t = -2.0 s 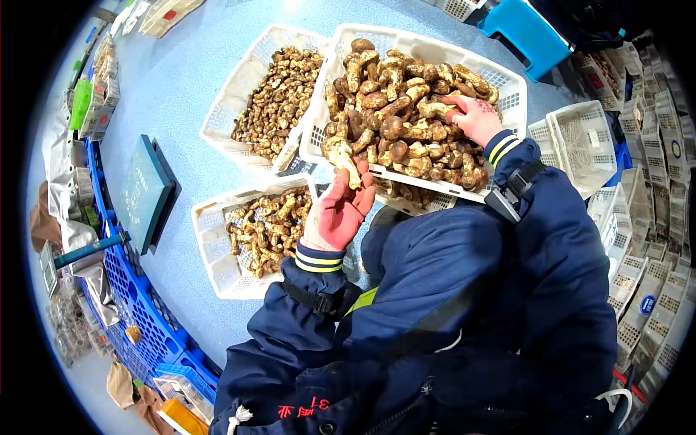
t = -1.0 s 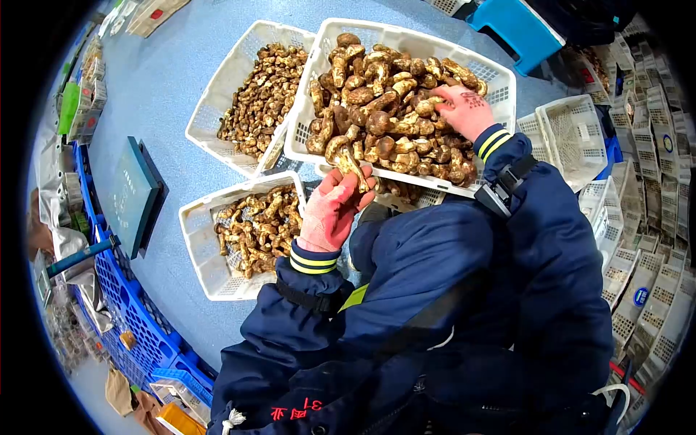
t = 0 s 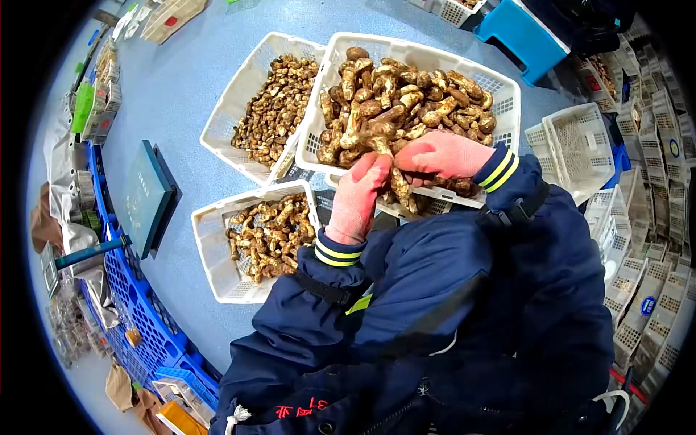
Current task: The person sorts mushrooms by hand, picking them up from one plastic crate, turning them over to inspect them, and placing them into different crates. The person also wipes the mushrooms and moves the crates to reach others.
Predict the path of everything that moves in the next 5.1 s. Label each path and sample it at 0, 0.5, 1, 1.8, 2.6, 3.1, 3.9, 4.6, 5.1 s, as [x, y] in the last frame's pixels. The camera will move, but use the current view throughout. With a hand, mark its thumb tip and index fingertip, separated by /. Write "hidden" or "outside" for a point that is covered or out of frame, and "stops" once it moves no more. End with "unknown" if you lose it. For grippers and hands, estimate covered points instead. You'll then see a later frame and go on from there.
mushroom with broad brown cap and tapered stem: [384, 150] [359, 151] [345, 175] [375, 169] hidden hidden hidden hidden hidden
left hand: [381, 159]/[384, 150] [368, 173]/[367, 164] [350, 194]/[349, 182] [370, 172]/[378, 166] [311, 223]/[305, 211] [386, 170]/[383, 161] [366, 171]/[383, 168] [378, 161]/[387, 159] [394, 182]/[387, 165]
right hand: [409, 159]/[398, 165] [433, 119]/[420, 120] [432, 128]/[429, 126] [407, 182]/[399, 168] [422, 177]/[426, 164] [432, 125]/[427, 110] [425, 136]/[424, 112] [415, 147]/[400, 132] [416, 134]/[400, 119]

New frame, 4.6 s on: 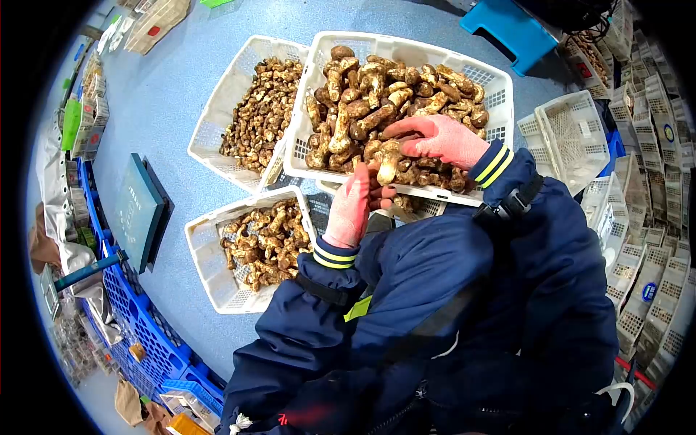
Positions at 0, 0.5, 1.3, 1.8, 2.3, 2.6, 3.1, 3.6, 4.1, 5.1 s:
stubby mottled mushroom: [388, 160] [384, 170] [387, 166] [384, 165] [388, 144] [379, 164] [374, 166] [445, 102] [464, 98] hidden
left hand: [368, 165]/[378, 161] [386, 186]/[377, 169] [354, 172]/[377, 177] [376, 180]/[379, 177] [363, 171]/[369, 167] [350, 160]/[374, 151] [365, 167]/[357, 145] [373, 164]/[365, 146] unknown
right hand: [406, 149]/[390, 133] [406, 135]/[389, 120] [418, 160]/[385, 136] [409, 167]/[382, 143] [408, 148]/[387, 121] [401, 170]/[366, 137] [397, 166]/[381, 139] [457, 92]/[435, 77] [472, 88]/[452, 70] [466, 118]/[460, 108]

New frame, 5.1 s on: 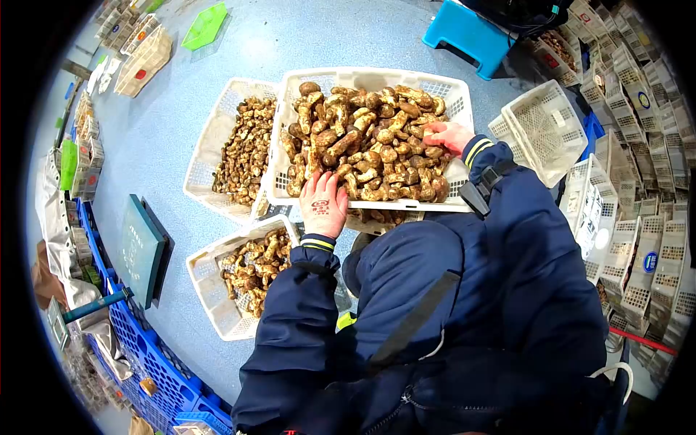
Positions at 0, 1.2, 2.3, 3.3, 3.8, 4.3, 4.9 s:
small round-capped mushroom: hidden [362, 184] [347, 193] [347, 184] [366, 186] hidden hidden
left hand: [343, 188]/[335, 172] [363, 189]/[360, 173] [330, 181]/[357, 181] [355, 195]/[347, 180] [360, 187]/[367, 178] [258, 267]/[279, 259] [317, 210]/[334, 207]
right hand: [425, 131]/[420, 123] [374, 180]/[358, 170] [425, 128]/[422, 121] [465, 107]/[455, 114] [376, 178]/[371, 171] [444, 123]/[446, 114] [442, 118]/[450, 113]

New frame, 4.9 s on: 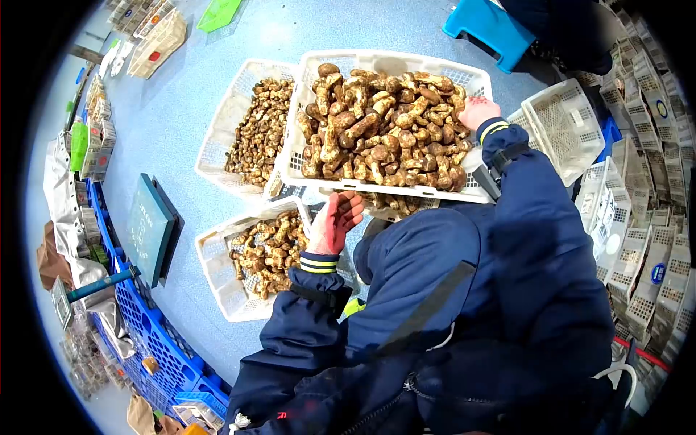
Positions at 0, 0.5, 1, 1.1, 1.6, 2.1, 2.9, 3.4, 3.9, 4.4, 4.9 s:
large brown-capped mushroom with thick stem: hidden [391, 176] [350, 187] [352, 189] [377, 192] [313, 232] [313, 227] hidden hidden hidden hidden
left hand: [331, 192]/[349, 190] [379, 189]/[369, 154] [347, 184]/[368, 185] [346, 184]/[369, 185] [376, 191]/[394, 196] [308, 228]/[324, 231] [310, 228]/[327, 229] [274, 244]/[292, 238] [336, 192]/[357, 191] [334, 193]/[354, 191] [355, 172]/[379, 176]
right hand: [463, 106]/[471, 102] [406, 147]/[405, 165] [419, 119]/[411, 131] [414, 124]/[406, 135] [392, 166]/[375, 155] [463, 100]/[457, 99] [452, 117]/[451, 116] [443, 137]/[447, 131] [408, 122]/[399, 106] [434, 96]/[442, 84] [411, 113]/[396, 97]

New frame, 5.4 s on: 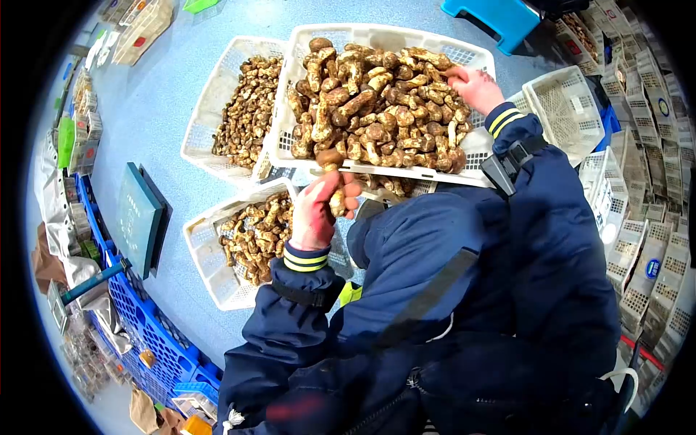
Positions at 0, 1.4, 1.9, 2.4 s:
slender mottled mushroom: hidden hidden [369, 159] [352, 170]
left hand: [326, 170]/[346, 175] [265, 235]/[276, 230] [369, 173]/[373, 161] [353, 180]/[348, 167]
right hand: [447, 80]/[445, 72] [415, 149]/[401, 140] [384, 143]/[367, 139] [426, 81]/[417, 83]

